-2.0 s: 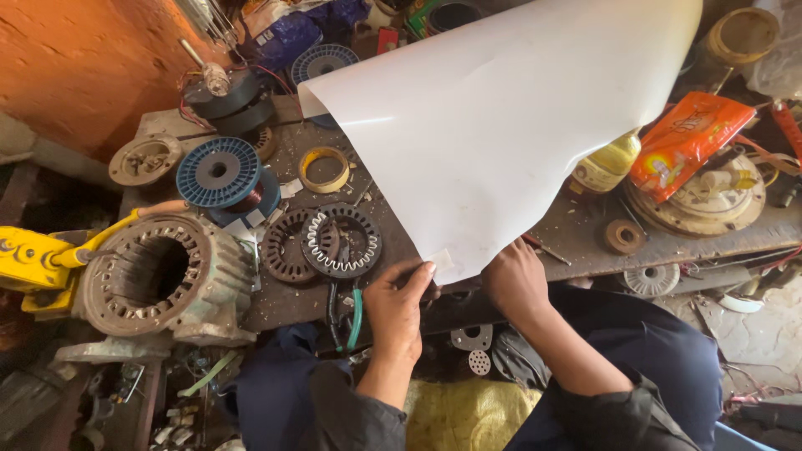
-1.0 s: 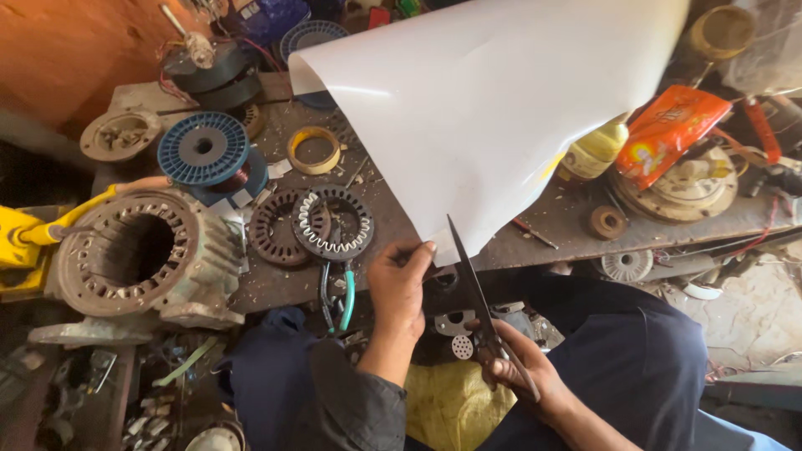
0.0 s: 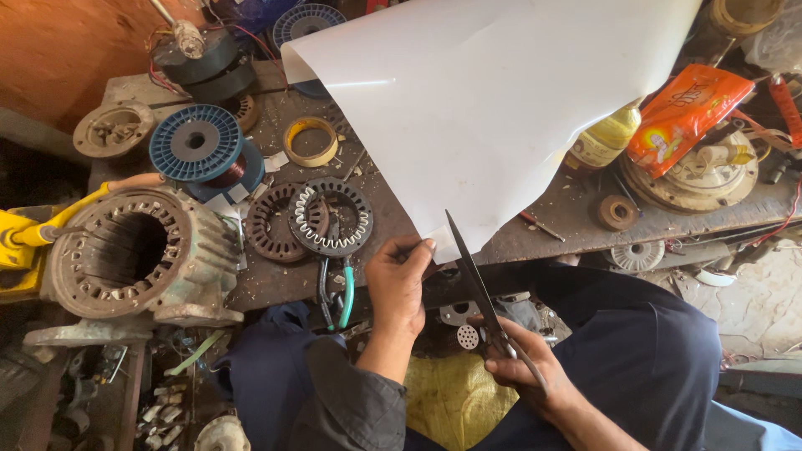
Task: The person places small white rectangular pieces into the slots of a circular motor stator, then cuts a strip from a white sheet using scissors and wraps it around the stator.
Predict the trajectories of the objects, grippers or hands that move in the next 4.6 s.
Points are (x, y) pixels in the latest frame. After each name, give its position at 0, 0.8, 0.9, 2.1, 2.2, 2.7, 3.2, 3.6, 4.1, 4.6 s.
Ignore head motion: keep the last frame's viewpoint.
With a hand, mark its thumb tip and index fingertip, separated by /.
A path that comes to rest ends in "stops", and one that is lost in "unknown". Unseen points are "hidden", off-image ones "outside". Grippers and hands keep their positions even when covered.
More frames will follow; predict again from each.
large white sheet: (479, 98) (480, 93) (484, 93) (499, 103) (502, 102) (499, 110) (501, 103) (501, 89) (501, 100) (482, 102)
large black scissors: (486, 313) (485, 313) (486, 312) (492, 310) (493, 309) (491, 298) (469, 268) (469, 264) (470, 269) (468, 279)
small white rectangular piece: (441, 237) (439, 239) (439, 236) (424, 222) (422, 221) (421, 222) (421, 224) (422, 224) (426, 231) (398, 223)
left hand: (430, 244)/(425, 243) (428, 244)/(425, 243) (428, 244)/(425, 244) (412, 229)/(410, 224) (411, 229)/(408, 223) (412, 230)/(409, 229) (412, 230)/(409, 229) (413, 230)/(411, 228) (418, 238)/(416, 237) (387, 234)/(389, 230)
right hand: (490, 368)/(474, 322) (486, 365)/(475, 323) (484, 360)/(476, 317) (500, 363)/(483, 320) (500, 359)/(488, 317) (495, 346)/(479, 311) (473, 317)/(465, 284) (468, 308)/(462, 277) (475, 314)/(463, 286) (473, 325)/(460, 287)

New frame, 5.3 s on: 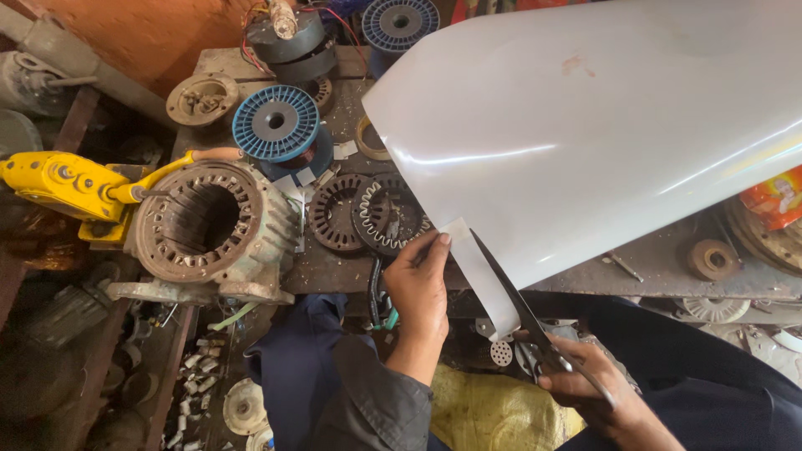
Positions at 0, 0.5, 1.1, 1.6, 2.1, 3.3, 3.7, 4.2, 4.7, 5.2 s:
large white sheet: (583, 132) (578, 132) (581, 129) (577, 128) (579, 126) (578, 141) (576, 143) (568, 142) (560, 139) (559, 142)
large black scissors: (529, 321) (529, 329) (514, 307) (510, 303) (497, 270) (511, 293) (509, 293) (488, 267) (490, 270) (503, 294)
long white strip: (489, 291) (493, 294) (484, 285) (480, 284) (469, 261) (466, 262) (463, 262) (457, 250) (454, 250) (454, 259)
small white rectangular piece: (456, 231) (457, 232) (456, 231) (456, 231) (454, 229) (430, 204) (430, 204) (433, 211) (424, 205) (406, 187)
left hand: (445, 241)/(442, 233) (448, 241)/(443, 232) (446, 240)/(441, 232) (445, 241)/(442, 233) (445, 238)/(442, 231) (418, 212)/(415, 205) (421, 214)/(417, 207) (423, 220)/(421, 215) (413, 217)/(413, 209) (395, 199)/(395, 193)
right hand: (546, 384)/(522, 344) (539, 386)/(518, 345) (513, 360)/(506, 319) (507, 357)/(500, 316) (497, 318)/(488, 283) (517, 344)/(499, 310) (508, 346)/(502, 310) (492, 318)/(479, 287) (493, 326)/(482, 290) (506, 347)/(492, 314)

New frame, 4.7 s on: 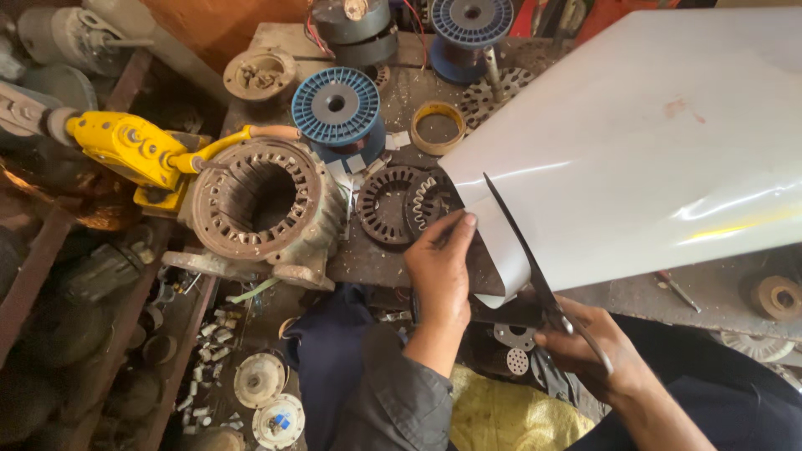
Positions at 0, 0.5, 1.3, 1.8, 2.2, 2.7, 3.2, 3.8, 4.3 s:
large white sheet: (645, 157) (642, 160) (648, 164) (639, 159) (615, 163) (624, 161) (616, 168) (611, 166) (608, 167)
large black scissors: (540, 283) (551, 310) (546, 304) (539, 268) (536, 268) (540, 281) (526, 274) (524, 276) (507, 253)
long white strip: (509, 259) (509, 269) (515, 277) (514, 268) (514, 273) (513, 279) (494, 256) (491, 255) (481, 237)
small white rectangular piece: (482, 209) (465, 189) (479, 211) (481, 212) (482, 215) (438, 148) (438, 164) stops
left hand: (471, 220)/(469, 211) (454, 199)/(452, 193) (466, 221)/(463, 214) (470, 221)/(467, 216) (472, 225)/(469, 220) (424, 158)/(422, 152) (427, 174)/(422, 168) stops
right hand: (540, 342)/(526, 302) (551, 365)/(536, 328) (546, 361)/(533, 333) (544, 314)/(539, 308) (540, 321)/(535, 308) (543, 331)/(534, 313) (531, 320)/(515, 301) (525, 323)/(522, 306) (507, 298)/(490, 276)

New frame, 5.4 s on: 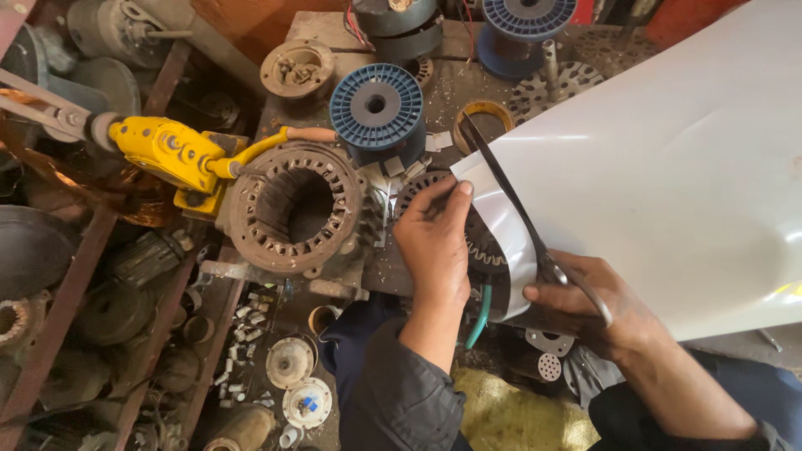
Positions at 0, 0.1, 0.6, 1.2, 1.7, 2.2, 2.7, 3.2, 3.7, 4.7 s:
large white sheet: (670, 182) (679, 183) (679, 183) outside outside (491, 3) (471, 56) (462, 59) (485, 12) (532, 2)
large black scissors: (535, 241) (537, 239) (587, 254) outside outside outside (710, 282) (692, 284) (681, 276) (687, 249)
long white strip: (515, 248) (517, 249) (579, 366) (703, 344) (679, 173) (529, 140) (526, 230) (517, 228) (549, 203) (579, 228)
small white rectangular piece: (477, 178) (481, 178) (529, 262) hidden hidden (402, 30) (443, 136) (413, 141) (419, 123) (461, 137)
left hand: (467, 189)/(460, 180) (471, 189)/(463, 181) (522, 276)/(525, 270) (683, 303)/(674, 292) outside (399, 44)/(394, 34) (438, 152)/(427, 143) (408, 157)/(394, 152) (416, 137)/(411, 133) (462, 155)/(416, 139)
right hand: (536, 295)/(520, 274) (530, 293)/(526, 278) (569, 336)/(565, 276) outside outside outside (696, 338)/(739, 281) (692, 340)/(718, 289) (679, 341)/(712, 294) (691, 320)/(708, 271)

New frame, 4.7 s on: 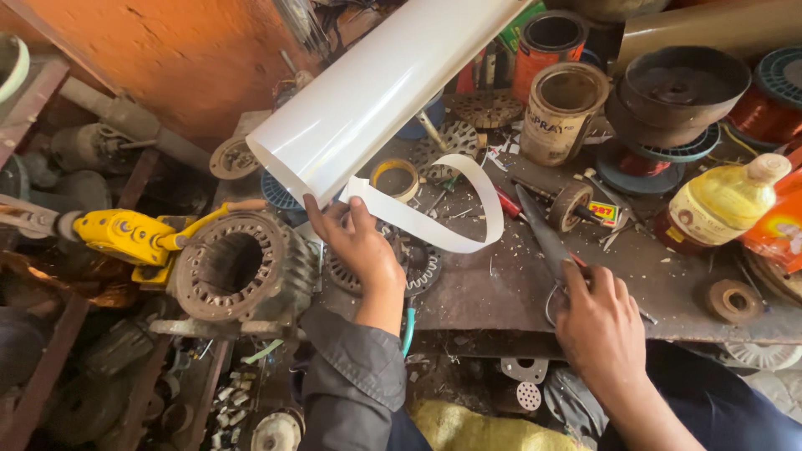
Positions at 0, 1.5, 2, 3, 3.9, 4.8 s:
large white sheet: (376, 90) (339, 117) stops
large black scissors: (551, 248) (526, 204) (526, 204) (526, 204) (526, 204) (565, 268)
long white strip: (464, 244) (529, 167) (525, 178) (530, 191) (535, 192) (517, 203)
small white rectangular piece: (356, 188) (500, 238) (505, 237) (494, 234) (505, 239) hidden
left hand: (357, 201)/(323, 195) (492, 246)/(491, 233) (499, 251)/(501, 233) (483, 243)/(487, 233) (497, 249)/(498, 237) (471, 234)/(473, 224)
right hand: (568, 306)/(570, 263) (521, 235)/(523, 219) (521, 232)/(521, 227) (508, 243)/(509, 229) (519, 250)/(521, 238) (588, 317)/(597, 272)

